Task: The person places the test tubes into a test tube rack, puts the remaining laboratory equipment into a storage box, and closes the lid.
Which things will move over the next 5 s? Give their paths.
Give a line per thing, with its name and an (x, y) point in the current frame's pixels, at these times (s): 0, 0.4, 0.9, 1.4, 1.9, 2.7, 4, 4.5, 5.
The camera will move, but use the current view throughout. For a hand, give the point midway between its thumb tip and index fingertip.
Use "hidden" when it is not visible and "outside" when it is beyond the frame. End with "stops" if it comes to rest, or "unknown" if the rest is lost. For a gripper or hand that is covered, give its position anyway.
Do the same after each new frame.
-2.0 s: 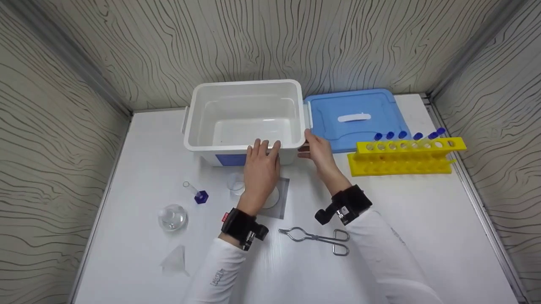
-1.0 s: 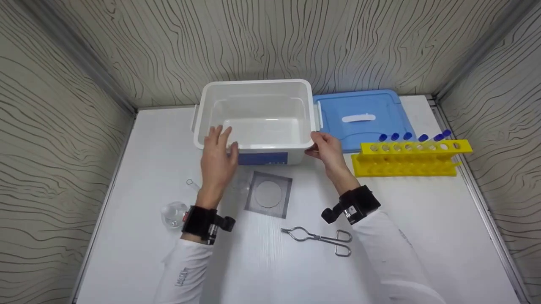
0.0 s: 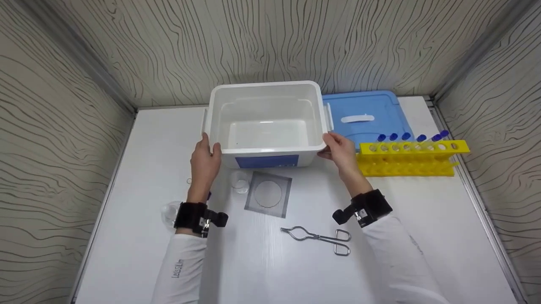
white plastic storage box: (266, 124) (268, 126) (270, 131) (272, 136) (273, 141) (273, 138) stops
left hand: (217, 145) (220, 149) (221, 155) (222, 162) (222, 167) (219, 164) (173, 229) (190, 248) (194, 258)
right hand: (331, 141) (334, 142) (337, 147) (338, 153) (340, 158) (340, 155) stops

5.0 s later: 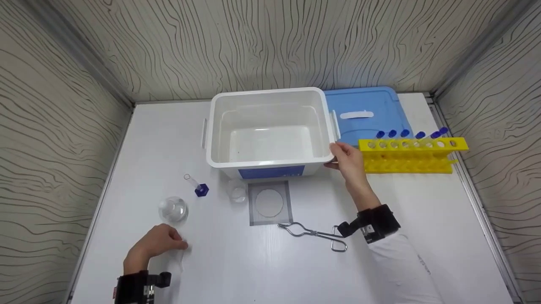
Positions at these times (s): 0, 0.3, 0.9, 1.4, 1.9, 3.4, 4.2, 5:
clear funnel: (178, 252) (184, 238) (202, 228) (209, 207) (219, 173) hidden hidden (242, 155)
left hand: (192, 253) (196, 241) (211, 231) (218, 215) (227, 177) (246, 154) (243, 156) (253, 151)

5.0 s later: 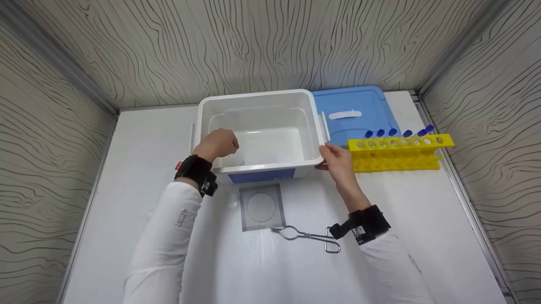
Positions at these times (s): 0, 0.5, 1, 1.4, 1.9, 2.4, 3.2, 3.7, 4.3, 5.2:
small clear beaker: (230, 200) (230, 200) (230, 200) (230, 200) (230, 200) (229, 199) (228, 200) (225, 200) (218, 168) (233, 133)
left hand: (243, 155) (245, 146) (229, 160) (227, 193) (230, 198) (239, 198) (237, 202) (236, 203) (230, 169) (247, 137)

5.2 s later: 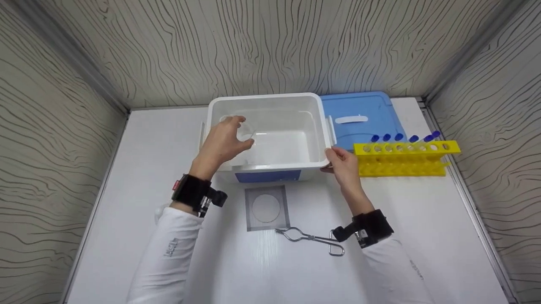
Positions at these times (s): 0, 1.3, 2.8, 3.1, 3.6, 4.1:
small clear beaker: (242, 133) (259, 155) stops
left hand: (255, 137) (264, 162) (234, 136) (206, 146) (189, 166) (193, 178)

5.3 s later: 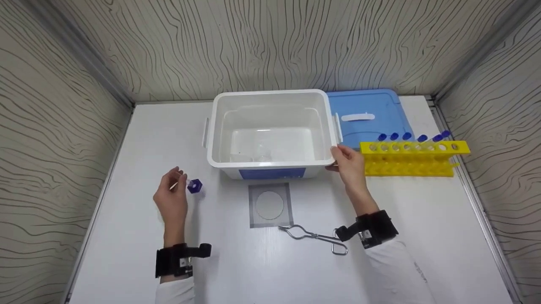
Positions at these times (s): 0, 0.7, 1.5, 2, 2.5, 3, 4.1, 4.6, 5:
graduated cylinder with blue base: (187, 181) (171, 151) (236, 122) (270, 121) (281, 133) (287, 152) stops
left hand: (190, 179) (176, 153) (243, 116) (283, 116) (296, 131) (297, 154) (299, 149) (281, 129) (226, 136)

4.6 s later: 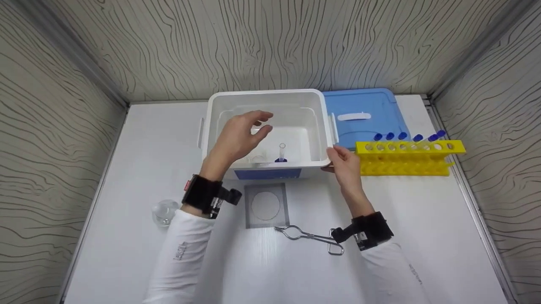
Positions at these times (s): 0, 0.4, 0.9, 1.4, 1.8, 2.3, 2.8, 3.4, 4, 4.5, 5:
glass alcohol lamp with white cap: (166, 214) (166, 214) (166, 214) (166, 214) (166, 213) (168, 212) (165, 207) (155, 184) (187, 128) (227, 113) (246, 113)
left hand: (277, 129) (220, 137) (179, 171) (173, 197) (174, 211) (176, 217) (172, 211) (168, 187) (200, 134) (239, 122) (255, 124)

